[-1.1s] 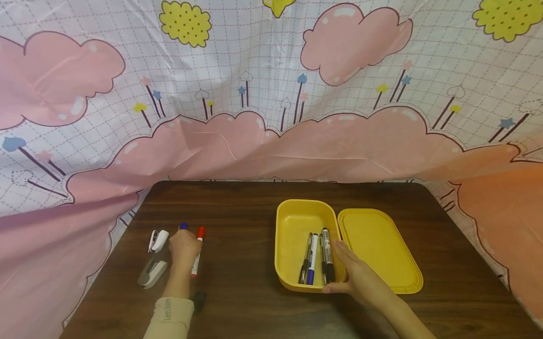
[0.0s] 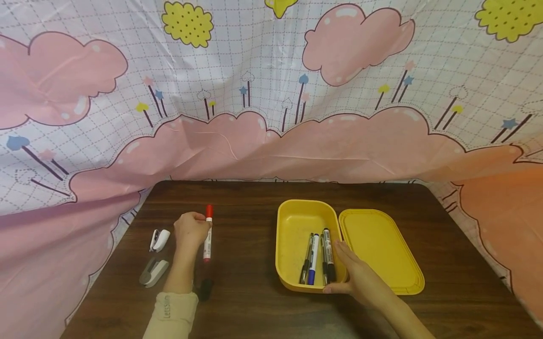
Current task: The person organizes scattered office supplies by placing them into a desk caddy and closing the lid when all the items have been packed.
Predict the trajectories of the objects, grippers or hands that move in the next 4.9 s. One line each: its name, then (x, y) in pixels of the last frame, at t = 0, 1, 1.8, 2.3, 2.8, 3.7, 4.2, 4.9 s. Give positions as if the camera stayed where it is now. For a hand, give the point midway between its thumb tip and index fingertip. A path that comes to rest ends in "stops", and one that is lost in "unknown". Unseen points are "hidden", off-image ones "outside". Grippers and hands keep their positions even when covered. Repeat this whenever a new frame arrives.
red-capped white marker: (208, 234) (249, 216) (282, 220) (299, 235) (307, 253) (313, 259) stops
left hand: (213, 220) (253, 202) (286, 206) (304, 222) (312, 238) (310, 241) (292, 219) (231, 203)

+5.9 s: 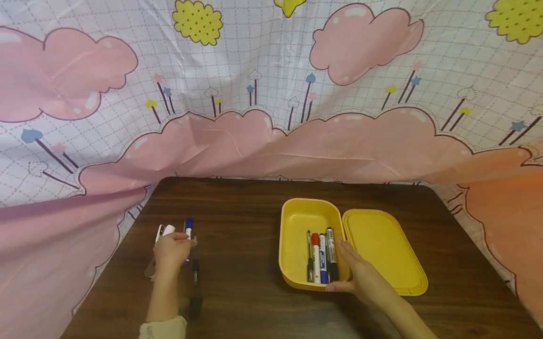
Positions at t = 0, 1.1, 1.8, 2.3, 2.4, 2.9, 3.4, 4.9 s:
clear pen with black grip: (195, 262) (196, 261) (205, 251) (223, 221) (228, 218) (269, 213) (302, 229) (301, 244)
left hand: (197, 238) (201, 252) (208, 241) (227, 208) (232, 206) (274, 201) (306, 219) (316, 239)

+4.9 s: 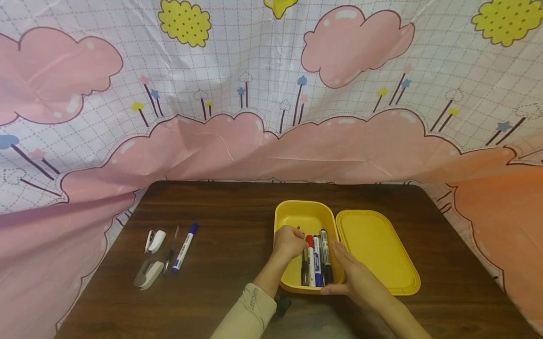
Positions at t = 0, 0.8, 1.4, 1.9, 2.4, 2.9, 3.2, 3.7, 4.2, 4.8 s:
left hand: (310, 241) (301, 214) (273, 190) (241, 178) (208, 189) (194, 209) (193, 218) (191, 228) (192, 236) (193, 240)

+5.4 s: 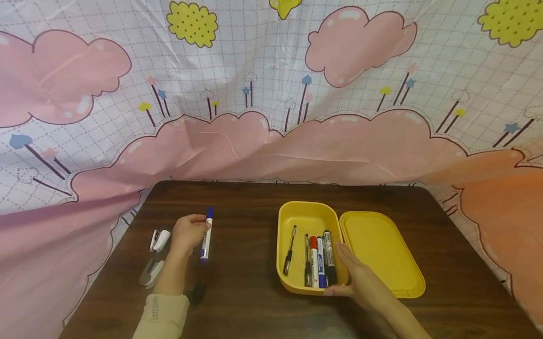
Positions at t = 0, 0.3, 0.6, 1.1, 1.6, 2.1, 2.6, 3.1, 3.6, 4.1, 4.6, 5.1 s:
blue-capped white marker: (207, 234) (233, 219) (254, 210) (285, 218) (308, 234) (321, 256) (327, 258) stops
left hand: (213, 219) (239, 205) (259, 196) (290, 205) (311, 223) (315, 238) (315, 238) (305, 219) (272, 194) (234, 186) (198, 197) (182, 222)

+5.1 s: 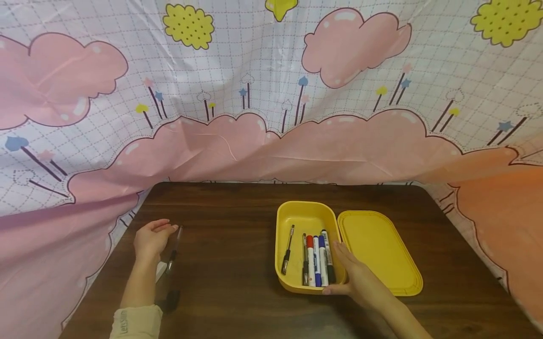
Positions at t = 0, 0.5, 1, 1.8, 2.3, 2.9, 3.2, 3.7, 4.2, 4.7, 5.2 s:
clear pen with black grip: (175, 250) (175, 250) (179, 245) (184, 246) (200, 218) (227, 205) (251, 208) (291, 226) (304, 236) (306, 238) (312, 247)
left hand: (179, 224) (183, 233) (187, 237) (190, 238) (206, 208) (232, 197) (256, 199) (296, 215) (308, 228) (310, 232) (314, 238)

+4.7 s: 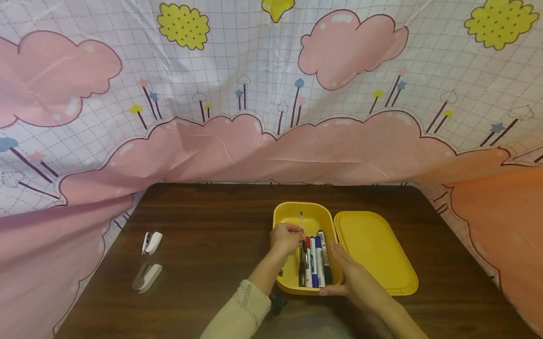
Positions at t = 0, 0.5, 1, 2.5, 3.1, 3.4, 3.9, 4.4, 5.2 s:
clear pen with black grip: (303, 239) (308, 248) (293, 245) stops
left hand: (307, 233) (310, 239) (309, 237) (255, 186) (215, 182) (193, 184) (157, 197) (148, 220) (159, 233)

